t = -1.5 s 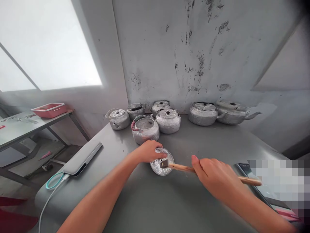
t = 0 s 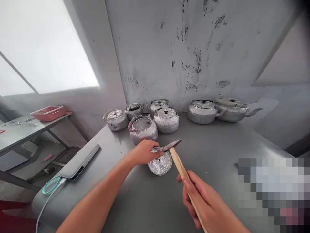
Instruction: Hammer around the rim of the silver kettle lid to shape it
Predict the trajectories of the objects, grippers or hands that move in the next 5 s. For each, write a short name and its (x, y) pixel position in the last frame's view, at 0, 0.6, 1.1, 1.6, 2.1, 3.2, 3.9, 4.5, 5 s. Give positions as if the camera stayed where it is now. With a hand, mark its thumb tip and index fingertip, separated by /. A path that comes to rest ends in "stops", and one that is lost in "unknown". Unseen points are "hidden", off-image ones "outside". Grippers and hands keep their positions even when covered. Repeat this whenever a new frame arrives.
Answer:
round silver kettle lid: (160, 161) (160, 161) (160, 159) (160, 154) (161, 155) stops
left hand: (164, 154)/(155, 156) (163, 145)/(152, 152) (163, 145)/(152, 153) (162, 152)/(156, 149) stops
right hand: (183, 177)/(181, 192) (185, 170)/(180, 174) (183, 172)/(179, 177) (184, 174)/(185, 189) (182, 176)/(182, 190) (181, 172)/(176, 175) (181, 173)/(176, 175) (181, 177)/(179, 187) (181, 175)/(177, 181)

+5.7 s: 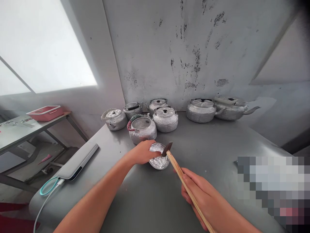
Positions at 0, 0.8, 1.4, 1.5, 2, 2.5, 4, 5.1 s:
right hand: (182, 173)/(184, 190) (183, 175)/(184, 193) (180, 177)/(180, 192) (179, 177)/(179, 192) (180, 176)/(180, 192) (180, 177)/(184, 195) (185, 176)/(183, 189) (182, 179)/(177, 187)

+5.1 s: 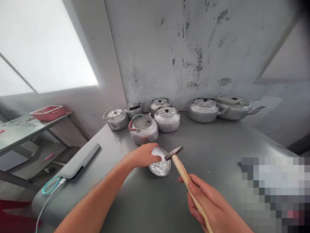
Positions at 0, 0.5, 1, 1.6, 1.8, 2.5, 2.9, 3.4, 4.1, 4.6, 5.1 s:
round silver kettle lid: (159, 162) (160, 161) (160, 162) (160, 157) stops
left hand: (161, 158)/(161, 151) (161, 158)/(161, 150) (161, 158)/(161, 151) (162, 155)/(158, 146) (163, 152)/(158, 146) (162, 148)/(161, 149) stops
right hand: (185, 181)/(179, 188) (185, 180)/(180, 188) (183, 179)/(180, 188) (186, 178)/(188, 192) (183, 179)/(186, 198) (183, 175)/(180, 186) (181, 179)/(179, 189) (183, 179)/(178, 190) (183, 178)/(179, 194) stops

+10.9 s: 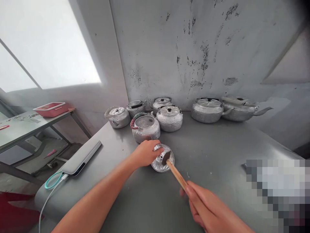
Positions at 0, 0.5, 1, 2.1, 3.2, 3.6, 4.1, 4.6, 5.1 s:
round silver kettle lid: (163, 158) (164, 159) (167, 160) (168, 164) (163, 162) (164, 160) (164, 154) (165, 156) (166, 156)
wooden-handled hammer: (187, 192) (203, 183) (203, 182) (204, 183) (205, 182) (205, 184) (205, 183) (210, 183) (209, 183)
left hand: (162, 148)/(158, 153) (160, 148)/(152, 157) (173, 162)/(167, 147) (172, 185)/(171, 151) (161, 179)/(173, 151) (172, 173)/(170, 151) (168, 160)/(168, 153) (172, 157)/(171, 152) (172, 152)/(172, 147)
right hand: (185, 182)/(189, 204) (196, 166)/(189, 173) (194, 165)/(191, 173) (194, 165)/(187, 171) (198, 164)/(191, 169) (190, 169)/(190, 172) (195, 167)/(197, 177) (198, 165)/(204, 181) (198, 165)/(204, 184)

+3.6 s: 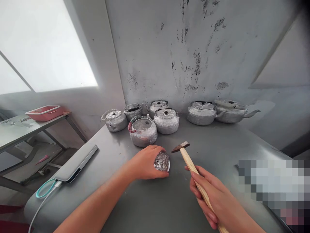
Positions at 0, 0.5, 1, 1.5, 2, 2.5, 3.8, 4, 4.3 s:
round silver kettle lid: (161, 162) (161, 156) (162, 159) (162, 158) (161, 158) (162, 161) (162, 156) (163, 157) (164, 158)
left hand: (169, 176)/(167, 154) (165, 162)/(165, 155) (168, 159)/(168, 154) (169, 154)/(168, 149) (165, 146)/(166, 150) (169, 163)/(167, 146) (160, 153)/(162, 146) (158, 158)/(162, 146) (160, 156)/(161, 145)
right hand: (186, 170)/(186, 174) (191, 169)/(193, 179) (194, 166)/(199, 183) (194, 167)/(200, 185) (193, 166)/(197, 180) (194, 165)/(199, 178) (195, 166)/(200, 181) (195, 166)/(200, 180) (195, 166)/(195, 175)

